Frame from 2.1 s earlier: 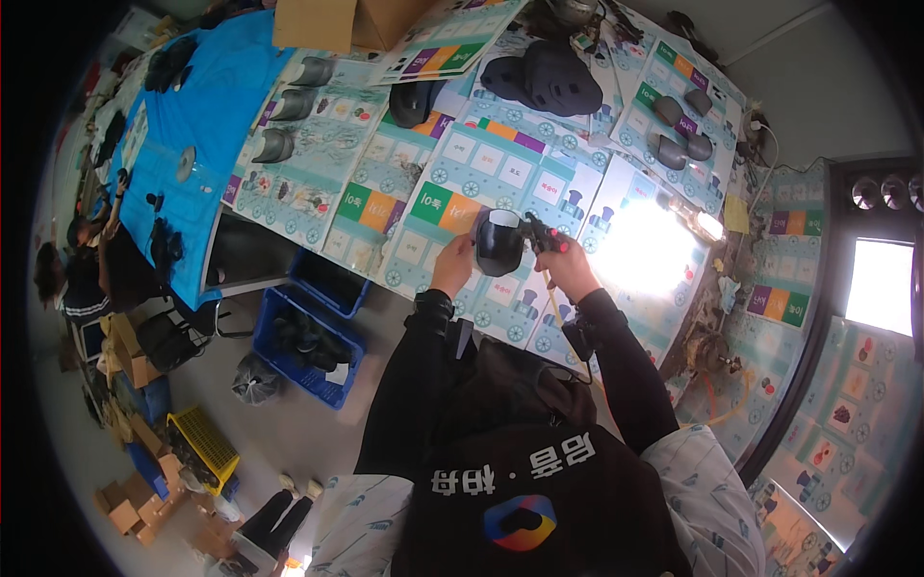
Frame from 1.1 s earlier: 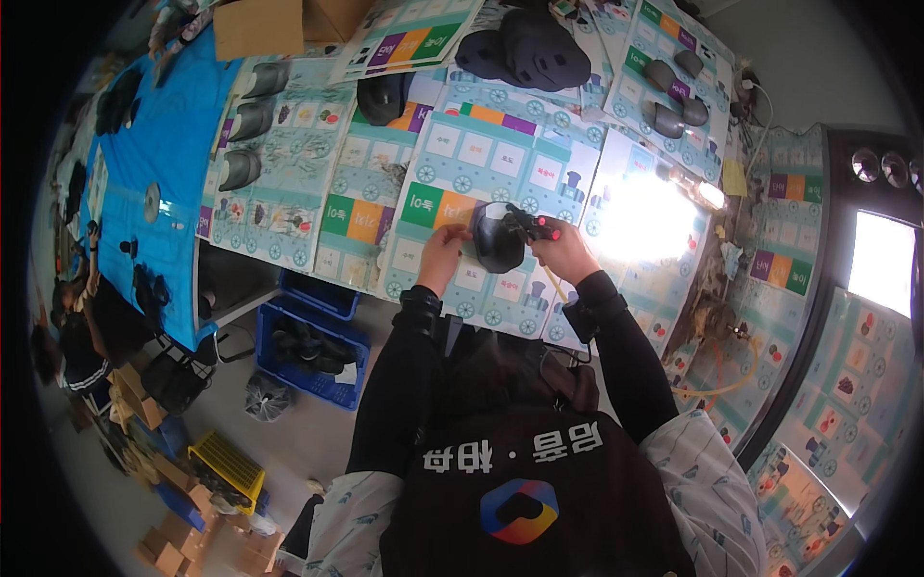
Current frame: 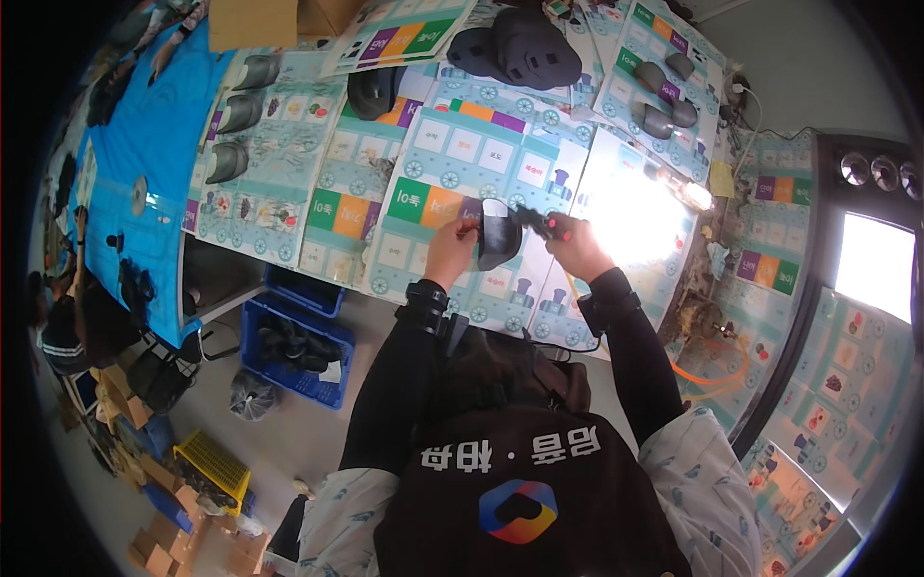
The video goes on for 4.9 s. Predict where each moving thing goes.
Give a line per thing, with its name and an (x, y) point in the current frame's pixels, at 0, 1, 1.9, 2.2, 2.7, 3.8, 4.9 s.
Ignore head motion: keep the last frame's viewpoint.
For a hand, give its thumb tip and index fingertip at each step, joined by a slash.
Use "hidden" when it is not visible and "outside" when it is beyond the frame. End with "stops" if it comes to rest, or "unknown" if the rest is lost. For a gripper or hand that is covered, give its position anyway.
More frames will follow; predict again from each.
black and red spray gun: (543, 225) (543, 260) (539, 274) (548, 266) (631, 328) hidden hidden
curved dark shell with white patch: (498, 234) (498, 235) (498, 238) (496, 238) (484, 234) (191, 258) (215, 210)
left hand: (473, 231)/(476, 225) (476, 229)/(470, 224) (468, 229)/(466, 228) (470, 228)/(466, 230) (449, 227)/(444, 229) (202, 278)/(206, 275) (291, 506)/(291, 506)
right hand: (553, 239)/(546, 230) (552, 275)/(545, 265) (549, 285)/(542, 279) (563, 280)/(556, 270) (621, 345)/(630, 332) (378, 271)/(365, 255) (252, 332)/(246, 334)

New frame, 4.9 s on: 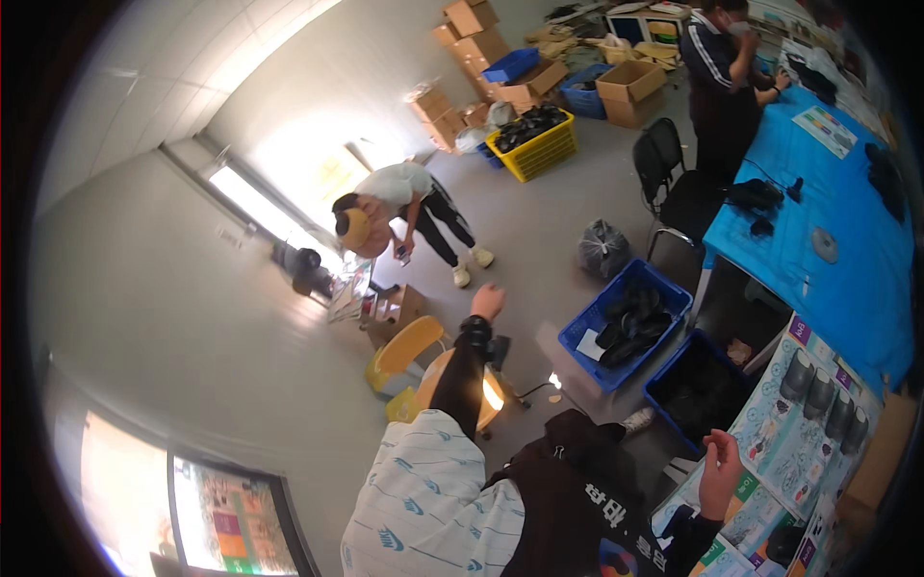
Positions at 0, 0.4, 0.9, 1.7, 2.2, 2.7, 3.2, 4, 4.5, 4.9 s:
curved dark shell with white patch: (784, 542) (784, 542) (784, 542) (785, 550) (732, 565) outside (623, 384) (527, 331) (614, 471) (618, 480)
left hand: (528, 284)/(524, 279) (481, 394)/(489, 397) (527, 369)/(528, 370) (627, 392)/(627, 388) (685, 499)/(692, 489) (633, 565)/(639, 567) (628, 376)/(632, 370) (523, 329)/(532, 324) (615, 464)/(626, 462) (629, 485)/(646, 477)
right hand: (721, 448)/(723, 437) (739, 502)/(743, 493) outside/(714, 574) (783, 540)/(772, 561) (708, 575)/outside outside (460, 479)/(467, 437) unknown

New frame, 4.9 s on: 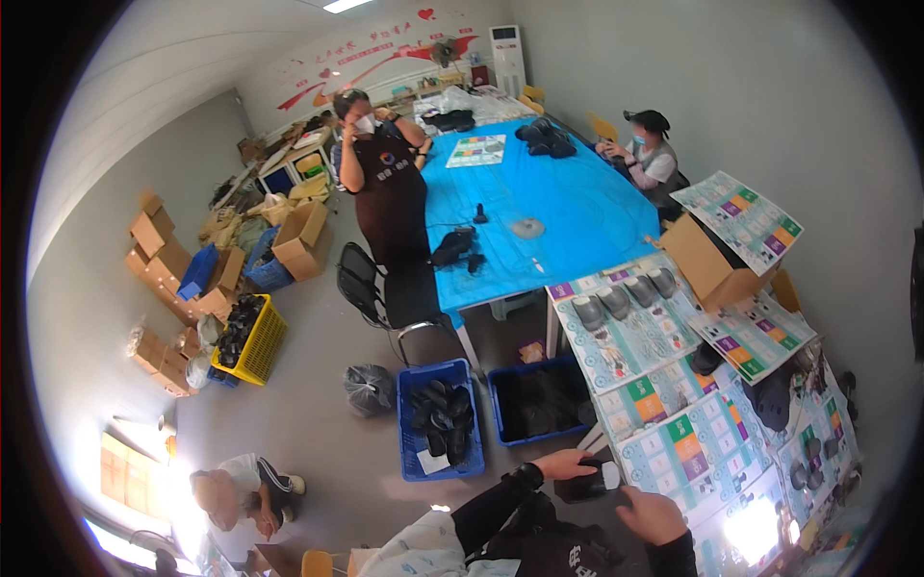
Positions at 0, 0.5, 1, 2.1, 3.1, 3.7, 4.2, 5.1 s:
curved dark shell with white patch: (585, 480) (420, 478) (459, 518) (502, 476) (520, 480) (421, 480) (516, 473) (506, 468)
left hand: (594, 472)/(593, 459) (451, 471)/(468, 479) (479, 530)/(486, 541) (512, 484)/(524, 482) (510, 475)/(518, 468) (405, 486)/(407, 487) (504, 473)/(501, 471) (499, 465)/(496, 461)
right hand: (619, 514)/(624, 489) (492, 486)/(538, 478) (612, 504)/(631, 541) (555, 571)/(530, 534) outside outside (583, 521)/(599, 477) (610, 485)/(612, 476)

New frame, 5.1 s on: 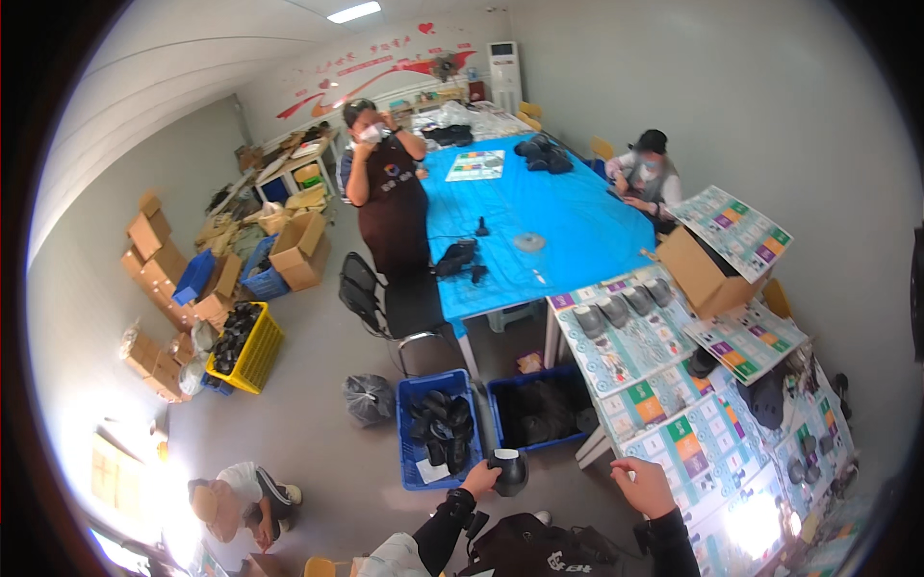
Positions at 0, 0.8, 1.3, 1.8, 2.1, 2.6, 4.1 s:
black and red spray gun: hidden hidden outside outside outside outside (728, 475)
curved dark shell with white patch: (507, 472) (535, 446) (570, 475) (613, 475) (648, 462) (671, 473) (685, 481)
left hand: (502, 467)/(498, 464) (535, 451)/(538, 447) (565, 473)/(563, 469) (614, 471)/(612, 463) (654, 469)/(648, 463) (671, 474)/(664, 472) (670, 467)/(672, 468)
right hand: (617, 472)/(618, 464) outside/(741, 574) (740, 536)/(736, 551) outside outside outside (714, 492)/(715, 488)

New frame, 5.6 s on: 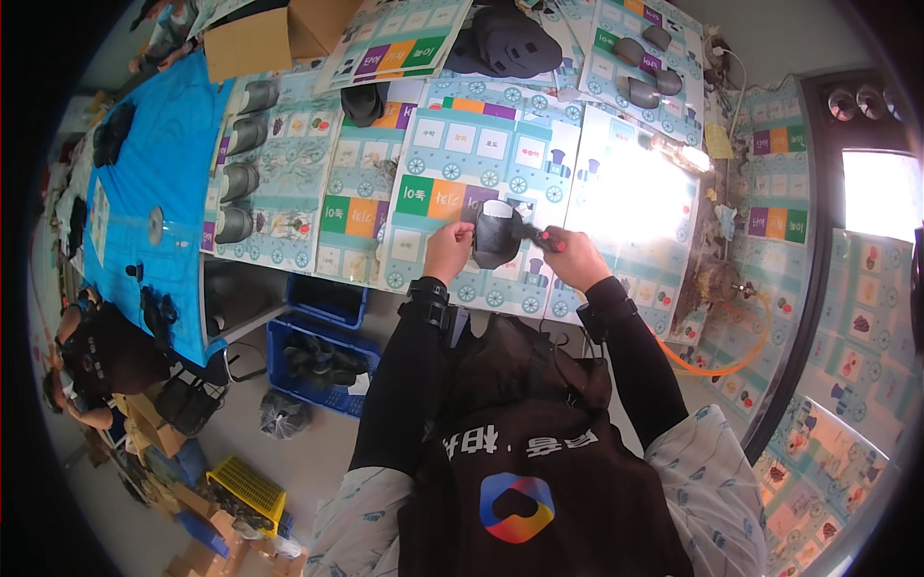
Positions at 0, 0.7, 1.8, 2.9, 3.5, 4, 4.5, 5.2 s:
black and red spray gun: (539, 238) (549, 228) (534, 263) (551, 236) (644, 304) (696, 306) (680, 309) (680, 309)
curved dark shell with white patch: (495, 234) (502, 233) (501, 232) (498, 236) (457, 232) (509, 236) (302, 192) (303, 111)
left hand: (471, 230)/(470, 226) (479, 230)/(479, 227) (469, 229)/(472, 225) (453, 237)/(458, 233) (437, 235)/(431, 237) (473, 243)/(468, 244) (293, 214)/(297, 215) (287, 163)/(287, 166)
right hand: (554, 251)/(546, 238) (568, 244)/(562, 237) (542, 277)/(535, 268) (551, 255)/(547, 247) (624, 319)/(628, 305) (683, 305)/(694, 298) (598, 273)/(599, 260) (530, 300)/(533, 285)

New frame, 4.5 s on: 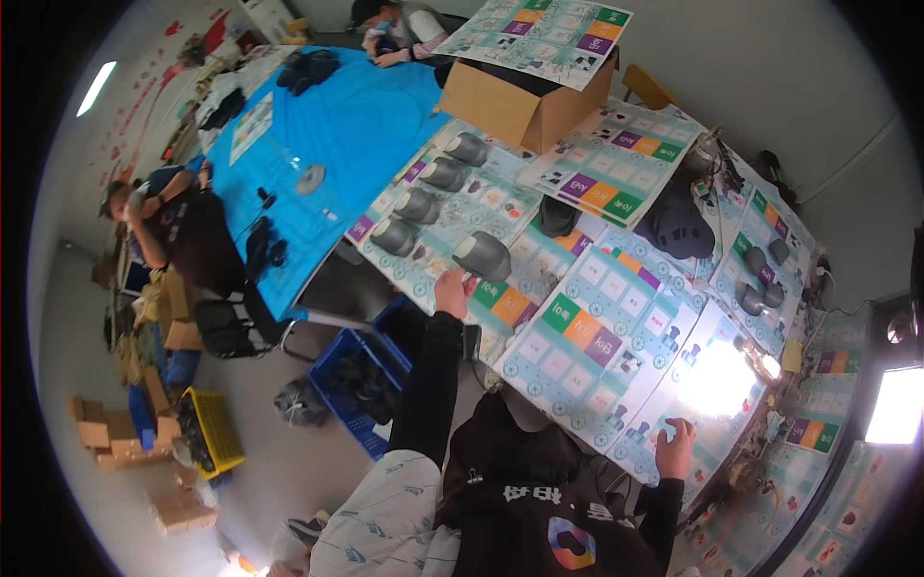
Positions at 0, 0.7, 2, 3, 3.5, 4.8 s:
curved dark shell with white patch: (482, 255) (503, 189) stops
left hand: (462, 266)/(463, 269) (470, 220)/(467, 222) (242, 424)/(231, 437) (291, 469)/(286, 456) (242, 500)/(272, 533) (374, 435)/(372, 420)
right hand: (666, 435)/(671, 426) (614, 433)/(622, 423) (454, 366)/(442, 354) unknown

